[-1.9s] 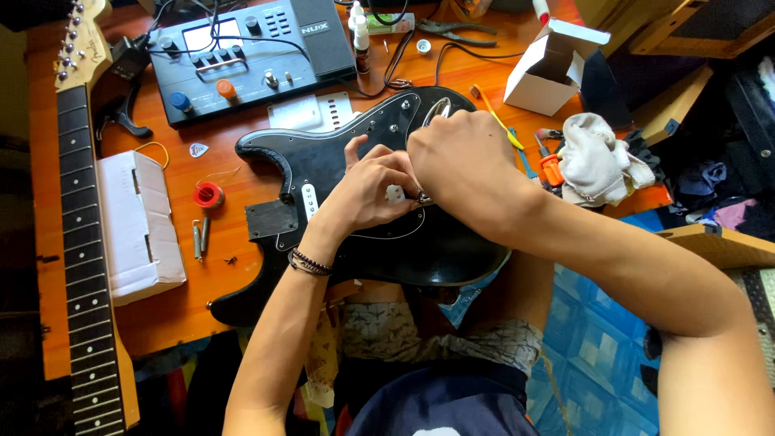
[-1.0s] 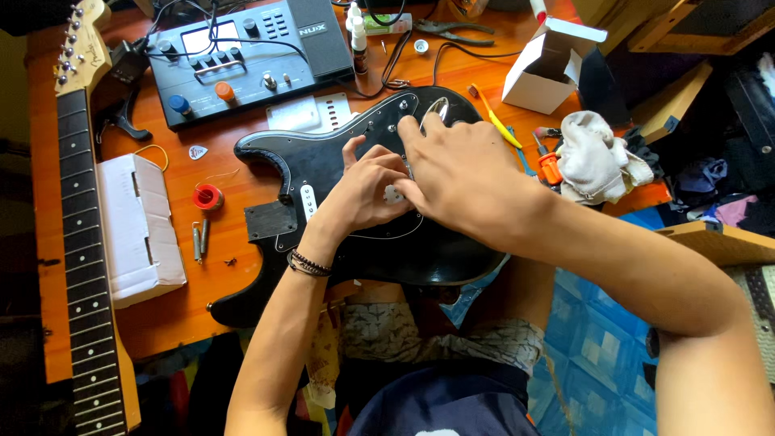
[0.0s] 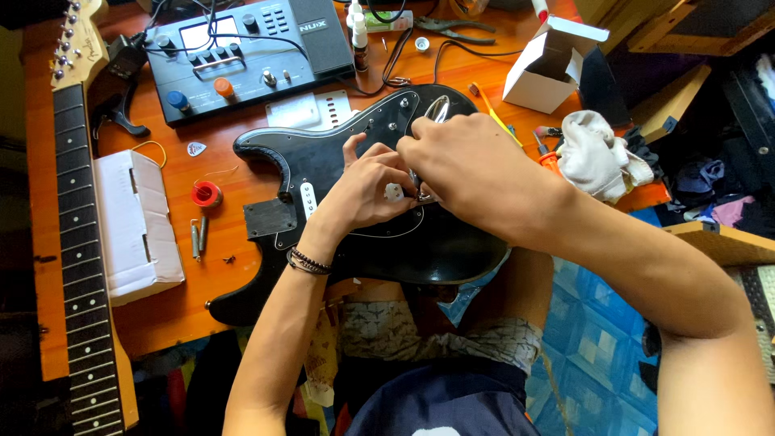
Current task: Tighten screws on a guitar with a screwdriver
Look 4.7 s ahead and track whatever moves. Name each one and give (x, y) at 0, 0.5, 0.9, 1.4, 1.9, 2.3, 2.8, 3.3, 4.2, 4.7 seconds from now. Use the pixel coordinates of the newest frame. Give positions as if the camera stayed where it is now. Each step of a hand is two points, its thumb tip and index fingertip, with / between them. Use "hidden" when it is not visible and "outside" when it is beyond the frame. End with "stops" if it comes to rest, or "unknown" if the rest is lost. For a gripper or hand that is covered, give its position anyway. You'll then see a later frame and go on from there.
right hand: (431, 183)/(425, 163) (407, 189)/(421, 149) (422, 183)/(428, 164) (416, 187)/(423, 147) (416, 159)/(459, 161) (409, 184)/(423, 153) (427, 180)/(426, 146) (430, 160)/(446, 167) (428, 190)/(424, 149) (395, 188)/(424, 147)

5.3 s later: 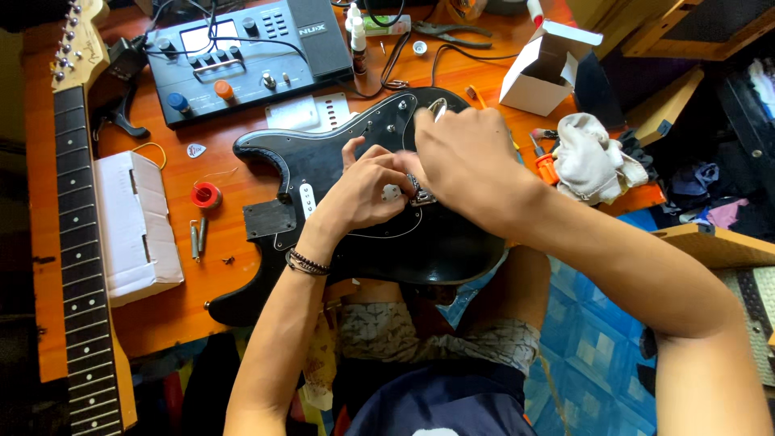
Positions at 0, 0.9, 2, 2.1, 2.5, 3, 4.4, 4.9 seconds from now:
left hand: (406, 204)/(409, 199) (404, 204)/(408, 201) (406, 205)/(409, 201) (405, 204)/(408, 200) (405, 203)/(406, 199) (405, 205)/(407, 200) (405, 204)/(406, 201) (396, 174)/(400, 170)
right hand: (402, 145)/(442, 144) (435, 171)/(427, 148) (410, 147)/(442, 151) (405, 166)/(446, 160) (411, 181)/(429, 159) (418, 181)/(428, 153) (417, 174)/(443, 163) (426, 127)/(441, 112)

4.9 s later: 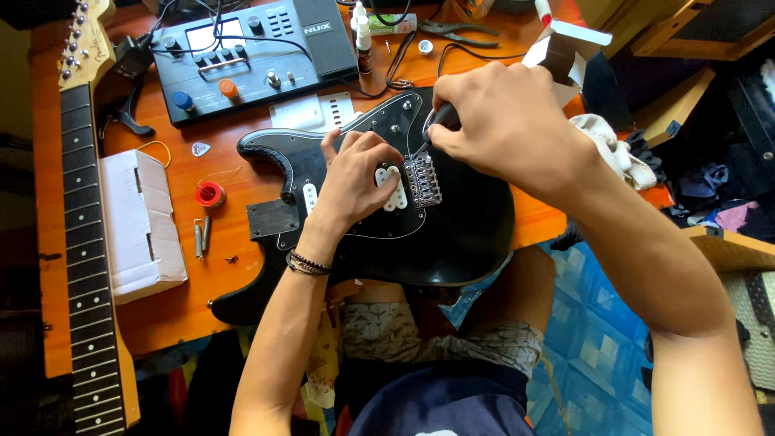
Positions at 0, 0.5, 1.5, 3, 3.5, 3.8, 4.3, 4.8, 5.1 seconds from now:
black-handled screwdriver: (438, 122) (428, 129) (417, 145) hidden hidden hidden hidden hidden hidden
left hand: (400, 174)/(404, 169) (409, 175)/(387, 157) (408, 175)/(388, 158) (415, 190)/(390, 158) stops
right hand: (431, 127)/(446, 112) (422, 139)/(428, 118) (420, 137)/(431, 124) (436, 184)/(428, 186) (439, 180)/(430, 187) (440, 179)/(432, 188) (443, 175)/(430, 186) (448, 167)/(436, 182) (428, 169)/(427, 180)

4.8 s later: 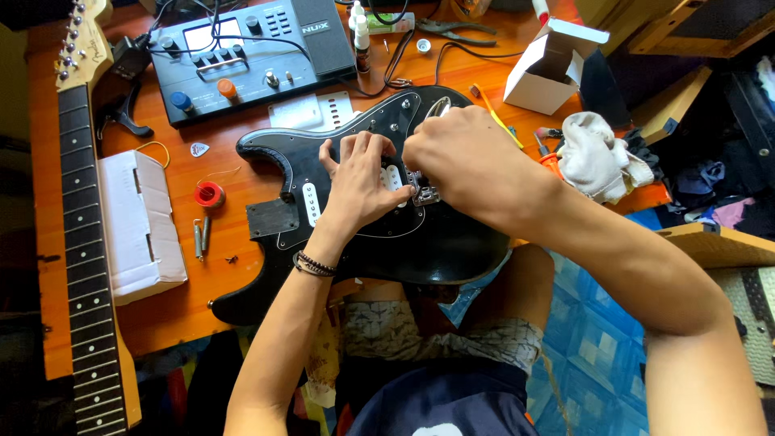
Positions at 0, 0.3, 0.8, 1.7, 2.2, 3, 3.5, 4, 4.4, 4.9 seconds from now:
black-handled screwdriver: hidden hidden (526, 104) (518, 183) (518, 186) (518, 190) stops
left hand: (415, 190)/(391, 158) (417, 190)/(390, 160) (393, 151)/(382, 143) (410, 76)/(406, 71) (409, 86)/(408, 77) (398, 45)/(396, 42) (395, 39)/(390, 41) (393, 46)/(389, 54) (391, 47)/(388, 45) (424, 44)/(411, 54)
right hand: (448, 166)/(436, 181) (428, 168)/(427, 179) (538, 118)/(538, 91) (533, 196)/(537, 189) (532, 199)/(536, 191) (533, 204)/(535, 196) stops

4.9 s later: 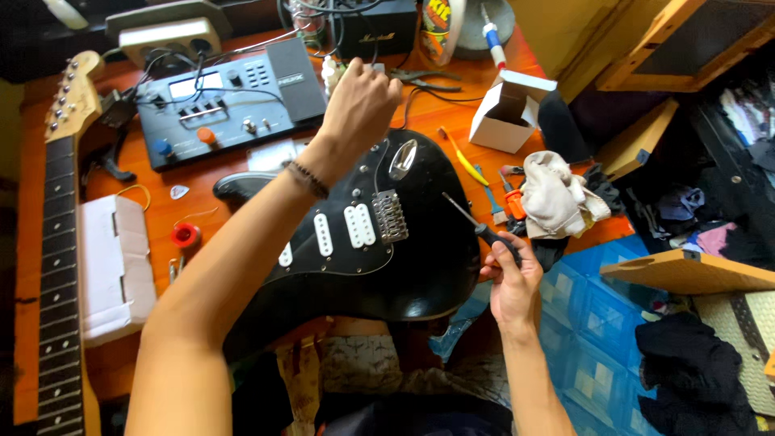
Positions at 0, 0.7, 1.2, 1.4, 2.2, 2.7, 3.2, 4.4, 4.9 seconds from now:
black-handled screwdriver: (482, 230) (480, 228) (478, 228) (478, 229) (422, 190) (382, 178) (376, 182) stops
left hand: (386, 95)/(375, 105) (362, 208)/(368, 186) (372, 206)/(379, 208) (372, 206)/(380, 209) (374, 214)/(375, 191) (374, 216)/(374, 194) (374, 217)/(374, 196) (375, 217)/(375, 204) (375, 215)/(377, 206)
right hand: (498, 244)/(502, 234) (494, 242)/(500, 234) (490, 241)/(497, 234) (490, 242)/(496, 234) (434, 191)/(451, 164) (384, 183)/(382, 165) (378, 189)/(375, 169) (379, 190)/(365, 170) (374, 191)/(369, 171)

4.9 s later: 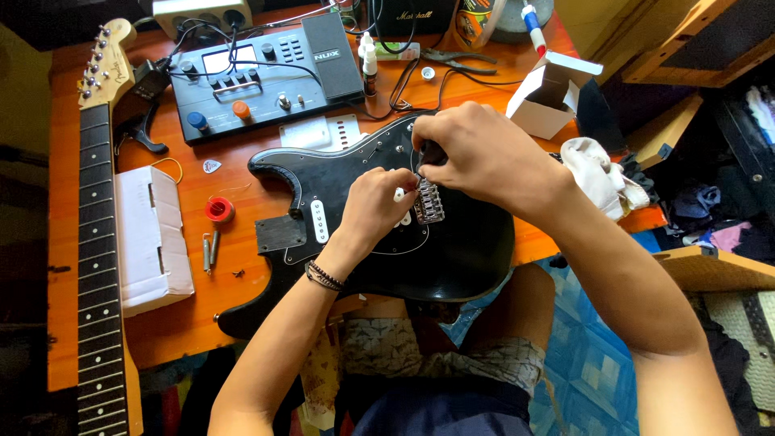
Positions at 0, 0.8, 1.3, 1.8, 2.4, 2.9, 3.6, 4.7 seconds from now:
black-handled screwdriver: (427, 155) (418, 164) (416, 165) (416, 164) hidden hidden hidden (415, 165)
right hand: (427, 168)/(422, 148) (398, 138)/(435, 130) (402, 141)/(442, 135) (392, 137)/(444, 138) (399, 159)/(422, 126) (400, 153)/(416, 120) (420, 161)/(426, 147) (408, 154)/(436, 137)

